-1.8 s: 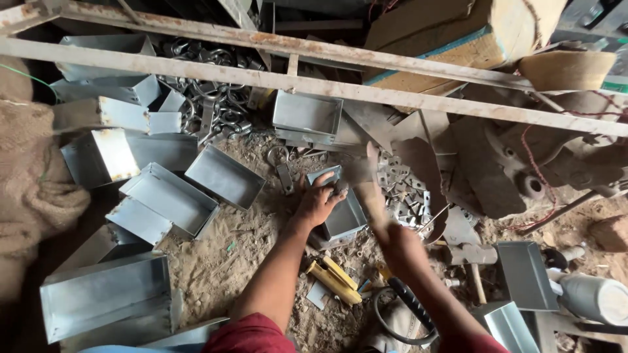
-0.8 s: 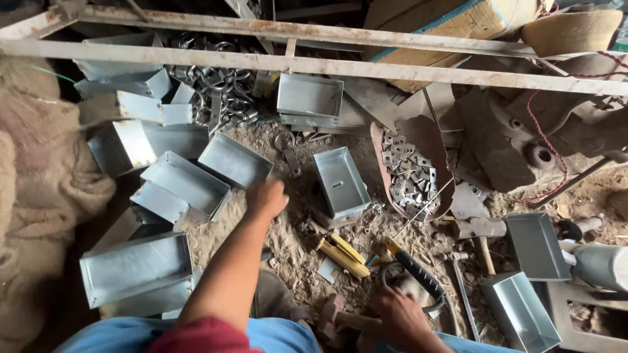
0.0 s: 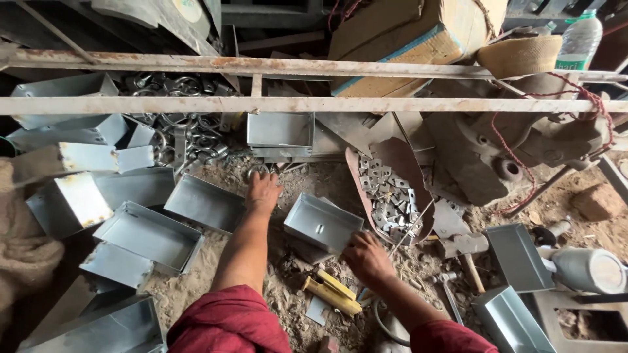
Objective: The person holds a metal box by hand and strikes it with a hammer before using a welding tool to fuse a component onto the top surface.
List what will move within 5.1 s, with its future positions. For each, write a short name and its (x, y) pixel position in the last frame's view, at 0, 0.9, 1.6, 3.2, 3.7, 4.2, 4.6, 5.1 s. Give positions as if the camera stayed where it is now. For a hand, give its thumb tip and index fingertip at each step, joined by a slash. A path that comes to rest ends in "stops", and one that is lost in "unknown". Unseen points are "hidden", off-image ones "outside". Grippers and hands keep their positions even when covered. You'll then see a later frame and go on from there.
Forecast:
galvanized metal box with slot: (323, 224) (321, 237) (321, 237) (318, 231) (331, 231) (331, 231) (327, 239) (316, 224)
wooden-handled hammer with reddish head: (331, 346) (331, 346) (331, 346) (331, 346) outside (479, 277) (360, 245) (387, 253)
metal latch with ring: (259, 174) (316, 214) (323, 207) (321, 215) (322, 214) (325, 216) (323, 222) (321, 194)
left hand: (270, 192)/(275, 185) (315, 206)/(312, 206) (306, 186)/(304, 199) (316, 193)/(312, 193) (315, 193)/(311, 193) (316, 194)/(312, 196) (316, 199)/(313, 201) (303, 172)/(300, 183)
right hand: (340, 258)/(343, 257) (330, 206)/(330, 195) (343, 213)/(336, 218) (335, 215)/(339, 216) outside (465, 267)/(459, 265) (364, 251)/(378, 256) (393, 263)/(402, 271)

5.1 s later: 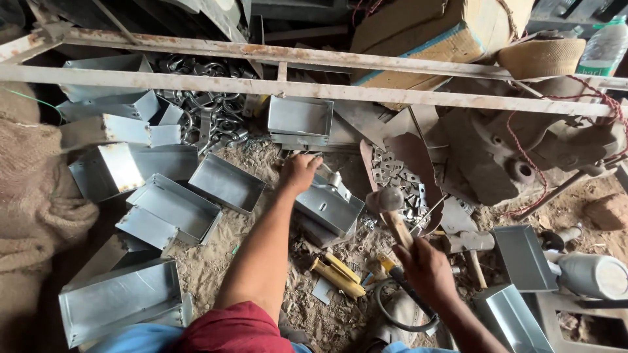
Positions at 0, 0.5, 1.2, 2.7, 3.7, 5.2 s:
wooden-handled hammer with reddish head: (395, 222) (357, 233) (371, 228) (368, 204) (382, 201) (386, 217)
metal latch with ring: (335, 180) (318, 193) (327, 198) (332, 200) (327, 197) (334, 197)
left hand: (320, 159)/(316, 169) (309, 170)/(303, 180) (322, 175)/(314, 185) (326, 178)/(319, 179) (324, 174)/(318, 180) (333, 173)/(325, 184)
right hand: (399, 249)/(407, 258) (361, 256)/(370, 268) (376, 250)/(386, 263) (371, 233)/(376, 243) (381, 229)/(391, 240) (387, 243)/(402, 254)

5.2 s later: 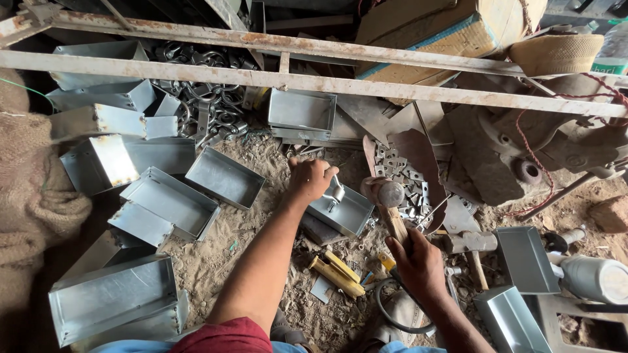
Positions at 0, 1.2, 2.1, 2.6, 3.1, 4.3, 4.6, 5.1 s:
galvanized metal box with slot: (341, 208) (340, 210) (339, 209) (341, 210) (341, 209) (340, 212) (338, 209) (325, 201)
wooden-handled hammer with reddish head: (391, 216) (393, 214) (376, 211) (392, 218) (393, 218) (454, 196) (367, 225) (410, 234)
left hand: (337, 169)/(328, 179) (331, 174)/(325, 179) (326, 173)/(318, 175) (335, 169)/(326, 177) (334, 169)/(325, 178) (335, 175)/(327, 181) (335, 180)/(326, 181) (364, 213)/(347, 217)
right hand: (390, 242)/(405, 253) (393, 240)/(399, 244) (376, 235)/(391, 246) (390, 243)/(405, 259) (390, 243)/(406, 258) (419, 222)/(416, 224) (367, 246)/(378, 250) (412, 267)/(423, 283)

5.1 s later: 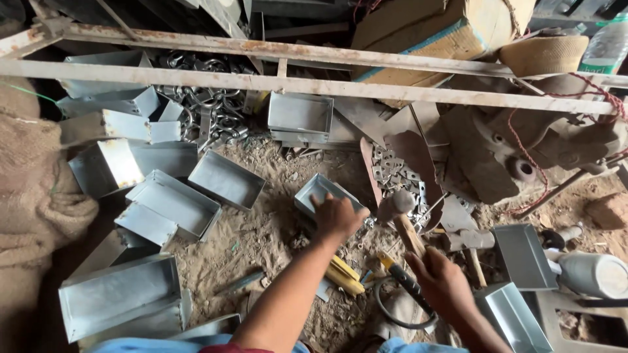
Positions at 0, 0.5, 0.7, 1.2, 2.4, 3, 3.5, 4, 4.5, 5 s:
galvanized metal box with slot: (324, 198) (329, 193) (307, 198) (302, 202) stops
wooden-handled hammer with reddish head: (406, 228) (344, 325) (341, 324) (354, 337) stops
metal latch with ring: (331, 200) (331, 202) (331, 202) (328, 201) (329, 206) (323, 194) stops
yellow and black welding electrode holder: (402, 277) (402, 277) (402, 277) hidden (408, 285) (452, 273) (414, 307) (401, 296) stops
left hand: (362, 210)/(346, 214) (335, 191)/(326, 198) (290, 176)/(298, 197) (272, 183)/(281, 202) (278, 180)/(280, 199) (263, 186)/(279, 196) (272, 184)/(284, 201) (268, 185)/(288, 205) (265, 185)/(274, 202) (271, 185)/(269, 195)
right hand: (408, 261)/(419, 276) (369, 351)/(365, 322) (357, 351)/(352, 321) (366, 263)/(369, 251) (395, 283)/(409, 276) (441, 275)/(441, 256) (382, 294)/(393, 272) (374, 290)/(384, 267) (372, 289)/(382, 268) (376, 297)/(386, 279)

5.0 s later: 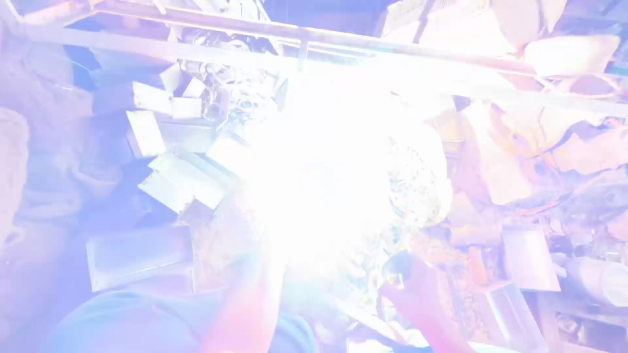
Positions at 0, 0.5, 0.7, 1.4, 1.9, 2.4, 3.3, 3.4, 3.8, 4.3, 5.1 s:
galvanized metal box with slot: (312, 186) (313, 187) (313, 187) (311, 188) (311, 187) (311, 187) (310, 187) (310, 187) (312, 187) (311, 188) (319, 197)
metal latch with ring: (333, 178) (336, 178) (335, 178) (331, 179) (329, 179) (329, 179) (329, 178) (329, 179) (330, 180) (330, 181) (342, 201)
yellow and black welding electrode holder: (395, 246) (391, 248) (392, 249) (413, 242) (398, 240) (397, 241) (394, 242) (394, 242) (394, 243) (421, 240) (411, 252)
left hand: (283, 167)/(280, 177) (281, 166)/(290, 185) (282, 166)/(288, 184) (277, 167)/(284, 186) (276, 167)/(283, 184) (285, 170)/(279, 178) (275, 169)/(284, 186) (275, 169)/(284, 186) (276, 168)/(281, 184) (275, 170)/(291, 183) (285, 189)/(295, 195)
right hand: (376, 277)/(387, 261) (370, 271)/(381, 247) (369, 272)/(381, 252) (387, 263)/(403, 253) (376, 264)/(387, 250) (373, 266)/(387, 254) (371, 268)/(384, 251) (370, 268)/(383, 251) (371, 268)/(384, 254) (398, 263)/(409, 254) (386, 278)/(396, 269)

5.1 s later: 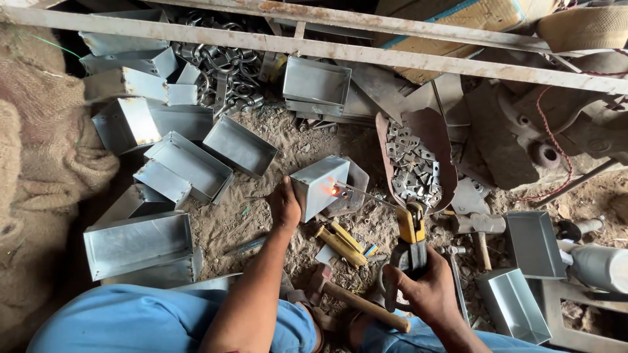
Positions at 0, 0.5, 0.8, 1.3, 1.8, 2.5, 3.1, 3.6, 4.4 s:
metal latch with ring: (342, 190) (341, 192) (341, 193) (343, 195) (343, 193) (335, 181) (328, 171) stops
yellow and black welding electrode holder: (412, 241) (408, 244) (407, 244) (407, 243) (414, 242) (407, 243) (429, 246) (393, 250) (388, 248)
left hand: (285, 178)/(295, 184) (286, 180)/(298, 183) (286, 178)/(296, 186) (284, 179)/(295, 185) (287, 178)/(292, 181) (288, 180)/(297, 186) (276, 197)/(293, 198) (280, 200)/(294, 203) (290, 191)/(300, 193)
right hand: (386, 268)/(397, 259) (383, 272)/(397, 263) (386, 273)/(395, 262) (382, 271)/(394, 262) (393, 270)/(401, 258) (381, 273)/(395, 266) (400, 271)/(410, 258) (370, 273)/(382, 260) (366, 271)/(376, 254)

